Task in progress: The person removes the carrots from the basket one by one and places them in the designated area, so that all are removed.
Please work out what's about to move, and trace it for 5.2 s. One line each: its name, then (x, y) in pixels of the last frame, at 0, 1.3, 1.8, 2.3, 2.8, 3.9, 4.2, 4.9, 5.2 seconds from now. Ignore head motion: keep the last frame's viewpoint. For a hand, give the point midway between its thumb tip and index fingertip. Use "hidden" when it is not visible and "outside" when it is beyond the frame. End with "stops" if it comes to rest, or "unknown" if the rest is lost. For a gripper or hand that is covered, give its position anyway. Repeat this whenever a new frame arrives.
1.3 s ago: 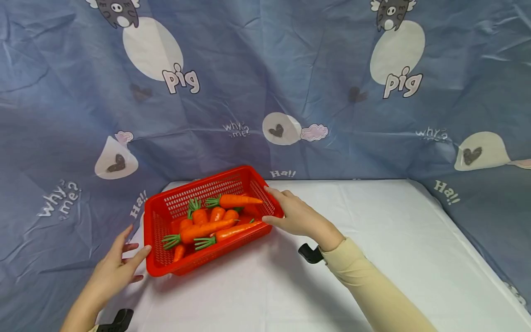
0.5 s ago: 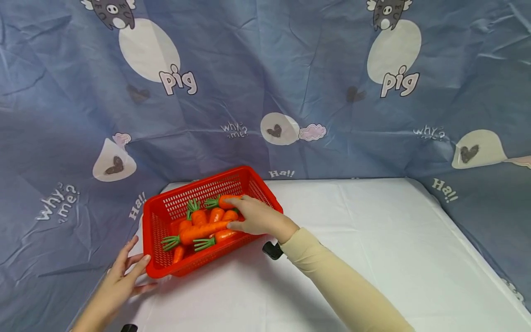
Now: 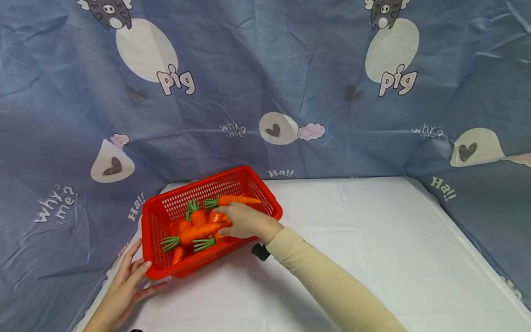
orange carrot with green top: (200, 232) (199, 232) (199, 233) (202, 232) (206, 227) (224, 199) (238, 188) (274, 179) (289, 184)
right hand: (210, 223) (204, 228) (203, 230) (207, 227) (210, 223) (229, 199) (242, 193) (272, 186) (285, 190)

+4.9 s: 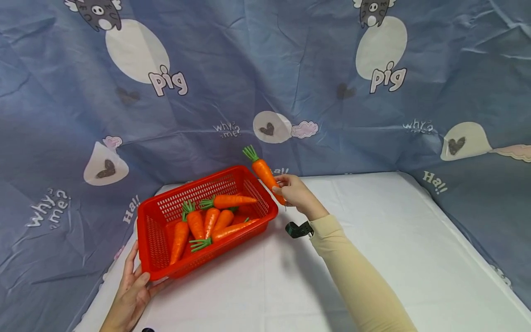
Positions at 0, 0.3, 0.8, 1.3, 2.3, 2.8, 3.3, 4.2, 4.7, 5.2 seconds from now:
orange carrot with green top: (268, 178) (284, 183) (296, 192) (303, 199) (303, 203) (303, 201) (299, 201) (299, 201) stops
right hand: (267, 185) (280, 189) (293, 201) (298, 209) (300, 212) (299, 211) (297, 211) (296, 212) (295, 211) (295, 197)

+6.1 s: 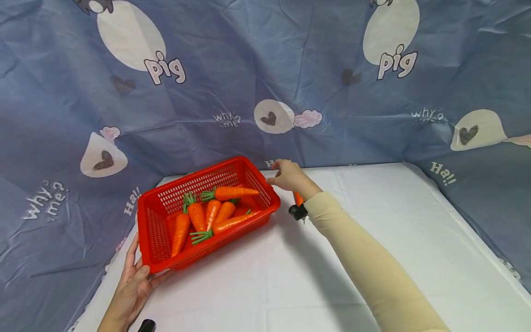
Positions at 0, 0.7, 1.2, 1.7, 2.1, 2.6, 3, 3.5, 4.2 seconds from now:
right hand: (263, 175) (238, 182) (233, 187) (233, 190) (234, 191) (236, 193) (235, 199) (237, 199) (240, 195)

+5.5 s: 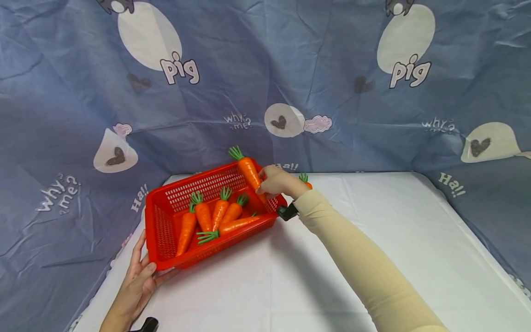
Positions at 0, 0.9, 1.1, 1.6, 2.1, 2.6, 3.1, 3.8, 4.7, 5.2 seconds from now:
orange carrot with green top: (252, 176) (273, 170) (278, 169) (289, 171) (297, 173) (306, 177) (316, 182) (324, 190) (324, 198) (322, 199)
right hand: (252, 186) (271, 180) (277, 180) (286, 182) (294, 185) (302, 188) (311, 192) (319, 201) (319, 209) (318, 208)

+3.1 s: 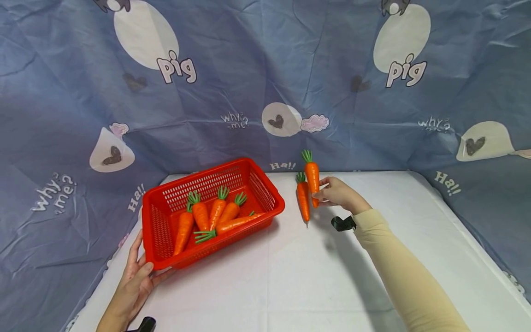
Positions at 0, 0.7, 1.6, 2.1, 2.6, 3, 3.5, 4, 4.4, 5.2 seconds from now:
orange carrot with green top: (314, 181) (321, 189) (321, 197) (319, 198) (318, 197) (318, 198) (314, 195) stops
right hand: (309, 191) (317, 200) (316, 208) (315, 207) (315, 206) (314, 206) (317, 205) (321, 189) (309, 179) (268, 179)

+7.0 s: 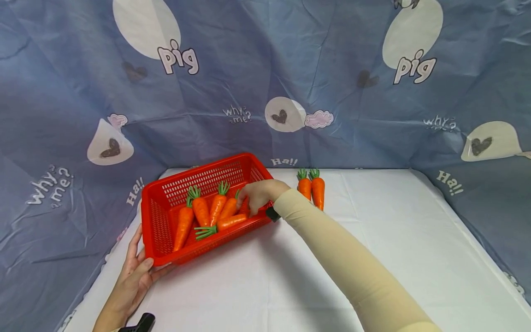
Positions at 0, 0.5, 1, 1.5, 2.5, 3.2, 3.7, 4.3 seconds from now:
orange carrot with green top: (235, 220) (234, 220) (234, 219) (235, 220) (236, 201) (242, 183) (247, 178) (257, 171)
right hand: (239, 213) (239, 215) (239, 214) (239, 214) (241, 203) (246, 193) (250, 187) (259, 182)

